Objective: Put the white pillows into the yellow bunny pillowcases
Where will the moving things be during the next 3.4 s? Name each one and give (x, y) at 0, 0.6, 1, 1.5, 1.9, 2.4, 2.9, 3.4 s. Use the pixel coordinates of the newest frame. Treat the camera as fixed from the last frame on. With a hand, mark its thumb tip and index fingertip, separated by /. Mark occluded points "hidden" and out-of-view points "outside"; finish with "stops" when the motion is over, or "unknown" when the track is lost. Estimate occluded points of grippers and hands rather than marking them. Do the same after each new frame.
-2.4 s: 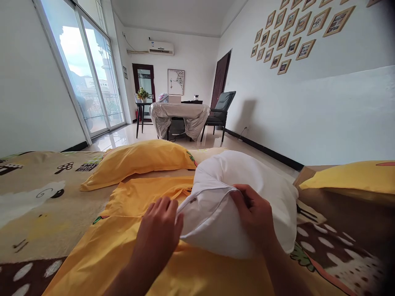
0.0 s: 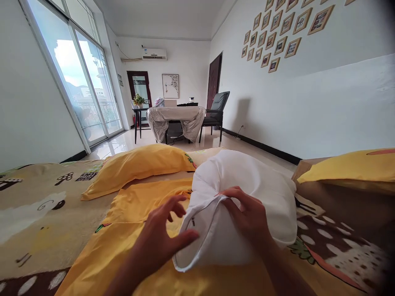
white pillow: (239, 206) (233, 207) (237, 206) (234, 215) (232, 208) (212, 214) (213, 206) (217, 192)
left hand: (196, 231)/(187, 205) (199, 226)/(204, 235) (202, 234)/(197, 250) (200, 246)/(192, 258) (203, 244)/(192, 261) (175, 201)/(174, 214) (171, 200)/(171, 207) (177, 207)/(178, 198)
right hand: (222, 197)/(218, 199) (221, 209)/(213, 204) (213, 215)/(210, 215) (240, 197)/(233, 195) (230, 196)/(226, 196) (195, 217)/(185, 182) (174, 196)/(183, 200) (195, 156)/(205, 166)

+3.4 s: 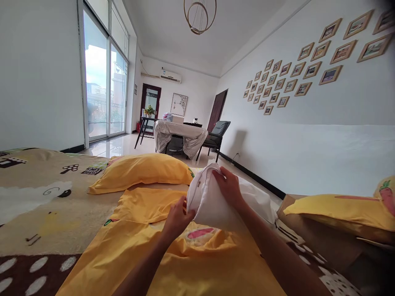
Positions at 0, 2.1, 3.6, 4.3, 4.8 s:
white pillow: (228, 201) (282, 216) (245, 221) (255, 222) (257, 224)
yellow bunny pillowcase: (182, 251) (178, 243) (156, 252) (161, 249) (163, 249)
left hand: (192, 210)/(193, 203) (197, 255)/(195, 247) (161, 215)/(169, 210) (167, 202)/(175, 196) (167, 204)/(176, 199)
right hand: (215, 171)/(221, 180) (236, 151)/(237, 160) (182, 188)/(185, 194) (169, 210)/(171, 207) unknown

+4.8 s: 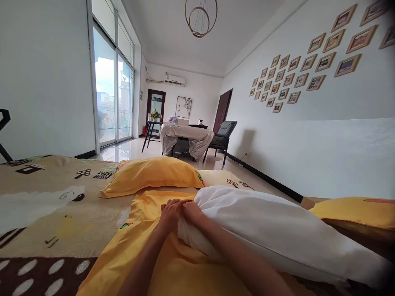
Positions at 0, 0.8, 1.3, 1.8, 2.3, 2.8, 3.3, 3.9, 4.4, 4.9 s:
white pillow: (272, 231) (275, 235) (273, 233) (273, 231) (275, 236) hidden hidden (260, 229) (259, 234) hidden
yellow bunny pillowcase: (173, 255) (174, 259) (176, 263) (171, 263) (171, 273) (181, 265) (171, 266) (164, 251) (158, 261) (164, 255)
left hand: (175, 208)/(185, 203) (176, 232)/(179, 237) (181, 252)/(174, 249) (176, 238)/(180, 247) (181, 238)/(180, 245) (211, 237)/(210, 242) (195, 237)/(193, 244) (185, 221)/(189, 207) (181, 209)/(183, 204) (186, 209)/(189, 212)

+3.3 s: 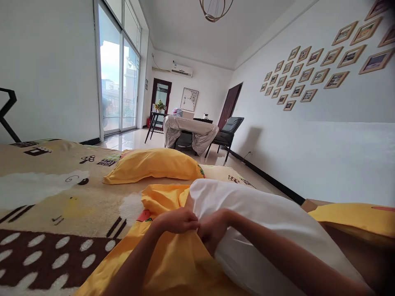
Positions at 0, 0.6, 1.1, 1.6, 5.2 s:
white pillow: hidden (259, 225) (259, 229) hidden (266, 221)
yellow bunny pillowcase: (170, 251) (163, 237) (158, 245) (164, 240) (194, 218)
left hand: (195, 227)/(192, 233) (185, 211)/(190, 198) (182, 200)/(185, 195) (187, 200)/(190, 203) (159, 190)/(169, 194)

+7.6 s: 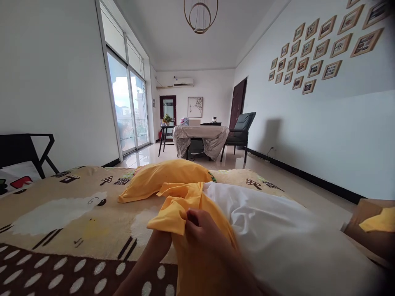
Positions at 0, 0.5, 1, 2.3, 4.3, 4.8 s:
yellow bunny pillowcase: (199, 238) (200, 241) (196, 242) (194, 243) stops
left hand: (182, 220)/(181, 215) (175, 231)/(177, 231) (177, 219)/(177, 218) (177, 217)/(177, 207) (161, 221)/(164, 220) (173, 236)/(178, 237)
right hand: (183, 221)/(186, 229) (192, 205)/(197, 214) (179, 216)/(185, 227) (181, 216)/(182, 223) (197, 220)/(193, 224) unknown

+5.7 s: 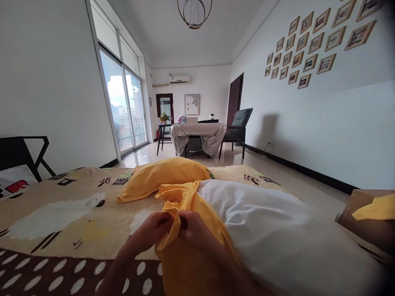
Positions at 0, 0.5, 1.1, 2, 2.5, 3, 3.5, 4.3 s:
left hand: (176, 225)/(175, 231) (169, 220)/(172, 222) (174, 217)/(176, 217) (166, 215)/(160, 220) (176, 225)/(180, 225) (175, 221)/(179, 220) (177, 220)/(181, 221) (177, 218)/(178, 218)
right hand: (176, 229)/(176, 230) (174, 223)/(179, 223) (176, 215)/(175, 215) (187, 209)/(183, 207) (175, 222)/(174, 224) (175, 219)/(182, 224) (174, 218)/(178, 220) (175, 216)/(181, 220)

